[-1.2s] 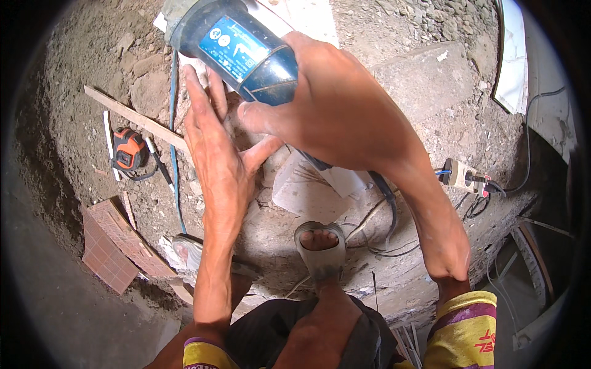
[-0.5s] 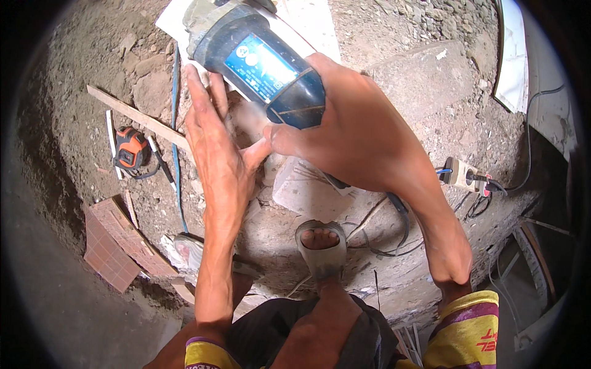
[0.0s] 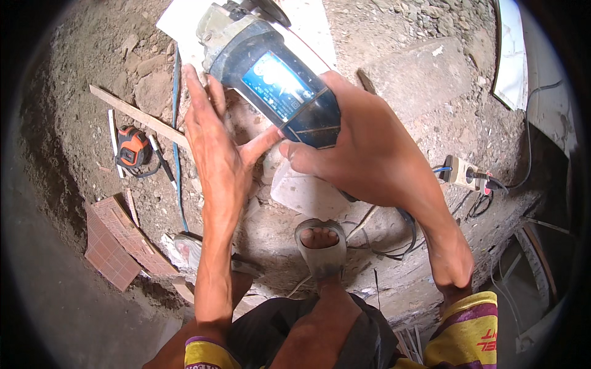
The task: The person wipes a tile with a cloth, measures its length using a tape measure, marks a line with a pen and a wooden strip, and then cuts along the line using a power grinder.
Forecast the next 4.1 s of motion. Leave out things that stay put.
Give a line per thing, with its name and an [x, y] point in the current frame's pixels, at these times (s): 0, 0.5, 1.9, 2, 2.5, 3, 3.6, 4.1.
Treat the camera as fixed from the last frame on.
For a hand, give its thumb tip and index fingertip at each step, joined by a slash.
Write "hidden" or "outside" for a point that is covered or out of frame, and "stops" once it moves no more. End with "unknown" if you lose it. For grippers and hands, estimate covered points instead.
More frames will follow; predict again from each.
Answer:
blue angle grinder: [266, 76] [280, 90] [316, 122] [317, 124] [330, 137] [339, 149] [345, 157] [352, 164]
left hand: [273, 130]/[186, 69] [277, 128]/[189, 71] [279, 132]/[193, 68] [284, 138]/[191, 69] [266, 125]/[196, 68] [275, 122]/[193, 68] [282, 124]/[193, 70] [281, 123]/[193, 71]
right hand: [305, 151]/[312, 118] [315, 166]/[329, 125] [344, 196]/[357, 155] [345, 198]/[357, 157] [355, 209]/[367, 168] [363, 216]/[373, 178] [366, 223]/[378, 179] [371, 228]/[382, 187]

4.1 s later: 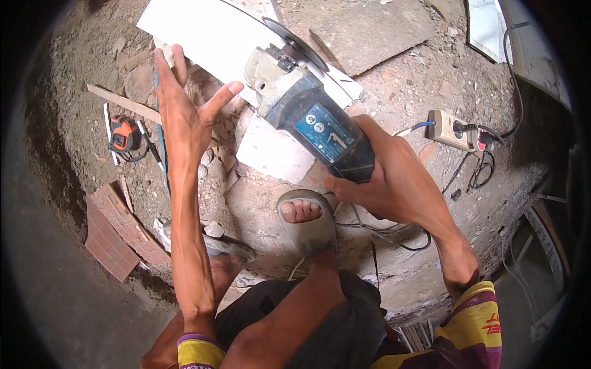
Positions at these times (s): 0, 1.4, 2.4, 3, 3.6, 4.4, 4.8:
blue angle grinder: [307, 115] [328, 132] [339, 142] [342, 144] [371, 146] [392, 121] [397, 95]
long white marble-pattern tile: [235, 48] [235, 48] [235, 48] [235, 48] [235, 48] [249, 35] [204, 77]
left hand: [242, 90]/[163, 57] [240, 87]/[162, 55] [239, 86]/[161, 56] [239, 86]/[163, 55] [316, 174]/[316, 154] [242, 77]/[257, 81] [162, 120]/[187, 110]
right hand: [339, 182]/[347, 138] [356, 197]/[364, 154] [364, 207]/[370, 162] [365, 208]/[370, 163] [360, 224]/[377, 181] [354, 189]/[381, 162] [362, 159]/[401, 134]

